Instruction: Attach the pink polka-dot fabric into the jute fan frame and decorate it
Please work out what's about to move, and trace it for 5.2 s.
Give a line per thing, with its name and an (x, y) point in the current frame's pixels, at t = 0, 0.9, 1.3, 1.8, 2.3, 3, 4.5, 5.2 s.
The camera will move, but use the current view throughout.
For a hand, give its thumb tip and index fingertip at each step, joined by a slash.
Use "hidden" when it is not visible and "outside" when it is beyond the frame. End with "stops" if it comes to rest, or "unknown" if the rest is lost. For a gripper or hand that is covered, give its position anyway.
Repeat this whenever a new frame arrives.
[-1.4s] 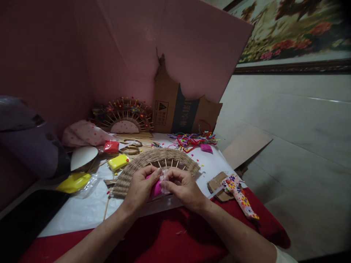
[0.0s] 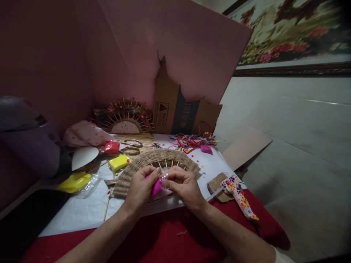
magenta clay in clear wrapper: (157, 186) (157, 186) (161, 190) (164, 194) (165, 197) (169, 195) (172, 197) (173, 198)
left hand: (163, 169)/(160, 177) (161, 167)/(157, 176) (166, 172)/(163, 181) (169, 175)/(167, 185) (170, 179)/(169, 188) (170, 189)/(177, 191) (173, 190)/(176, 193) (173, 189)/(176, 192)
right hand: (161, 183)/(161, 181) (176, 164)/(173, 170) (179, 161)/(175, 164) (176, 163)/(175, 170) (175, 164)/(177, 163) (138, 152)/(141, 152) (138, 154)/(131, 158) (140, 155)/(130, 159)

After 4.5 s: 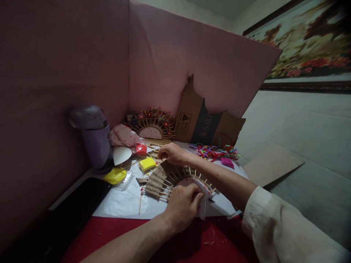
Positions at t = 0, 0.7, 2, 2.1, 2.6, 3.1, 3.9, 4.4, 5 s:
magenta clay in clear wrapper: (201, 202) (201, 203) (185, 184) (183, 182) (186, 183) (187, 185) (190, 190) (188, 188) (190, 190)
left hand: (201, 195)/(204, 199) (201, 194)/(204, 198) (186, 168)/(184, 176) (184, 165)/(182, 174) (189, 168)/(186, 175) (189, 171)/(188, 177) (193, 177)/(193, 183) (192, 173)/(190, 181) (193, 176)/(193, 183)
right hand: (166, 157)/(159, 160) (168, 158)/(159, 160) (204, 159)/(201, 166) (201, 170)/(200, 175) (201, 182)/(197, 183) (199, 180)/(194, 180) (193, 187)/(196, 193) (196, 182)/(195, 185) (193, 186)/(195, 191)

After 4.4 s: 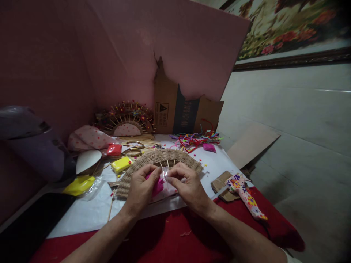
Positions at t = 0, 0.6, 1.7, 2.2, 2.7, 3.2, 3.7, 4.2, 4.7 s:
magenta clay in clear wrapper: (159, 186) (161, 188) (157, 182) (157, 182) (158, 184) (161, 187) (167, 195) (169, 192) (171, 193)
left hand: (162, 169)/(161, 177) (164, 172)/(165, 179) (158, 167)/(157, 174) (158, 167)/(157, 175) (160, 168)/(160, 176) (162, 171)/(162, 180) (169, 179)/(171, 186) (172, 185)/(173, 191) (173, 188)/(176, 190)
right hand: (168, 177)/(167, 181) (164, 182)/(166, 188) (174, 165)/(170, 170) (177, 163)/(174, 167) (177, 164)/(175, 166) (177, 167)/(178, 168) (155, 162)/(162, 166) (123, 166)/(118, 170) (122, 168)/(121, 173)

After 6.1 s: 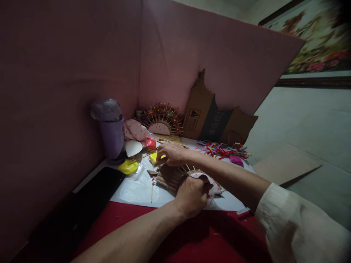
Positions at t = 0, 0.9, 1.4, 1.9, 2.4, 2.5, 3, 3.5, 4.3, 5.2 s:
magenta clay in clear wrapper: (209, 190) (209, 189) (195, 176) (197, 178) (199, 182) stops
left hand: (209, 187)/(212, 190) (210, 187)/(213, 189) (196, 161)/(195, 169) (197, 164)/(197, 172) (200, 168)/(201, 176) (200, 168)/(200, 176) (197, 166)/(197, 175) (200, 165)/(197, 173) stops
right hand: (163, 161)/(159, 163) (166, 159)/(162, 161) (210, 151)/(212, 158) (204, 177)/(201, 178) (204, 183)/(201, 180) (203, 183)/(202, 184) (203, 180)/(201, 183) (211, 168)/(209, 175) (212, 168)/(208, 168) (223, 162)/(221, 171)

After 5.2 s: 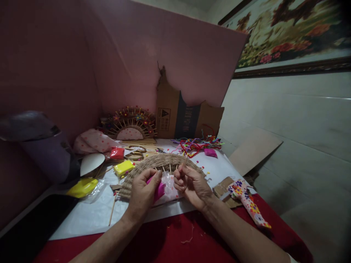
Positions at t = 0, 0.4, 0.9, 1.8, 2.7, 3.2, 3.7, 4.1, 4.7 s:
magenta clay in clear wrapper: (160, 190) (160, 189) (162, 193) (176, 203) stops
left hand: (163, 172)/(161, 180) (162, 172)/(161, 181) (164, 174)/(164, 183) (176, 195)/(181, 193) stops
right hand: (182, 164)/(183, 173) (179, 166)/(177, 171) (181, 164)/(179, 168) (118, 179)/(115, 185) (115, 184)/(111, 189) (116, 185)/(113, 191) (114, 187)/(113, 193) (112, 184)/(113, 187) (114, 186)/(117, 187)

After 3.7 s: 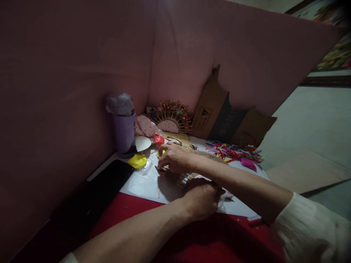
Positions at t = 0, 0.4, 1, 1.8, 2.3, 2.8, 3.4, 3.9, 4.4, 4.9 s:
magenta clay in clear wrapper: (220, 199) (220, 198) (220, 198) (222, 199) (221, 199) (206, 180) (208, 170) (214, 164) stops
left hand: (222, 193)/(226, 191) (222, 192)/(223, 191) (222, 192)/(223, 191) (222, 193)/(222, 191) (223, 194)/(224, 193) (207, 164)/(209, 172) (205, 151)/(206, 159) (169, 157)/(168, 162) (163, 164)/(163, 168) (163, 166)/(162, 172)
right hand: (163, 166)/(161, 170) (162, 163)/(162, 166) (162, 165)/(164, 166) (160, 167)/(160, 168) (162, 167)/(163, 167) (207, 134)/(207, 137) (212, 167)/(211, 169) (220, 165)/(220, 164) stops

